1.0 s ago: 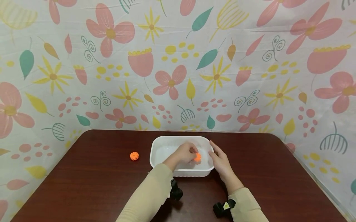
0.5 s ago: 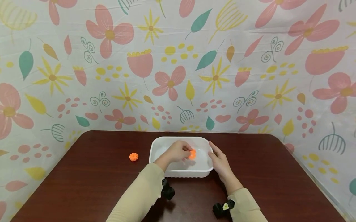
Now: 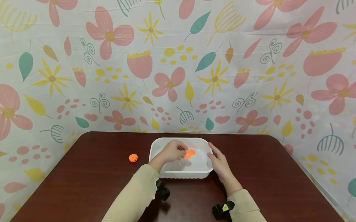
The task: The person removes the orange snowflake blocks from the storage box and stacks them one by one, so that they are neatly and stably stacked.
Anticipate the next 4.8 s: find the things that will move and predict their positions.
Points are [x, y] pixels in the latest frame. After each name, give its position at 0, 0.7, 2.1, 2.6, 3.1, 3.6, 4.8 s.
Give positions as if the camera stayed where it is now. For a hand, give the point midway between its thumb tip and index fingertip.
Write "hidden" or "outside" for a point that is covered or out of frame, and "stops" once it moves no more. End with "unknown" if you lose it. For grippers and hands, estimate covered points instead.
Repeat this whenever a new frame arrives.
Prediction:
orange snowflake block: [187, 155] [178, 151] [163, 147] [158, 146] [152, 145] [144, 144] [132, 154]
left hand: [193, 152] [185, 148] [169, 145] [163, 144] [157, 142] [148, 142] [136, 150]

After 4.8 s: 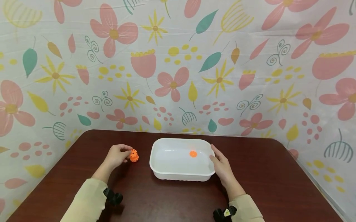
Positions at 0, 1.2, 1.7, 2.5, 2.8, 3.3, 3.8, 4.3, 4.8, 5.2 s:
orange snowflake block: [193, 154] [193, 154] [193, 154] [193, 154] [193, 154] [193, 154] [193, 154] [192, 158] [190, 161] [189, 158]
left hand: [138, 150] [136, 154] [136, 146] [158, 141] [168, 142] [192, 147] [199, 153] [199, 157] [197, 161] [195, 158]

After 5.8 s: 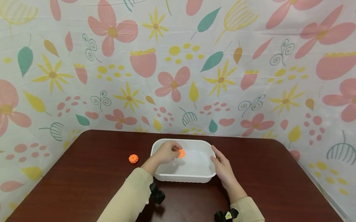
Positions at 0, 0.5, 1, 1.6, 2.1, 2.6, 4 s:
orange snowflake block: [181, 154] [176, 150] [171, 148] [162, 144] [152, 143] [142, 147] [133, 157]
left hand: [187, 151] [181, 149] [176, 147] [167, 143] [157, 142] [146, 144] [136, 155]

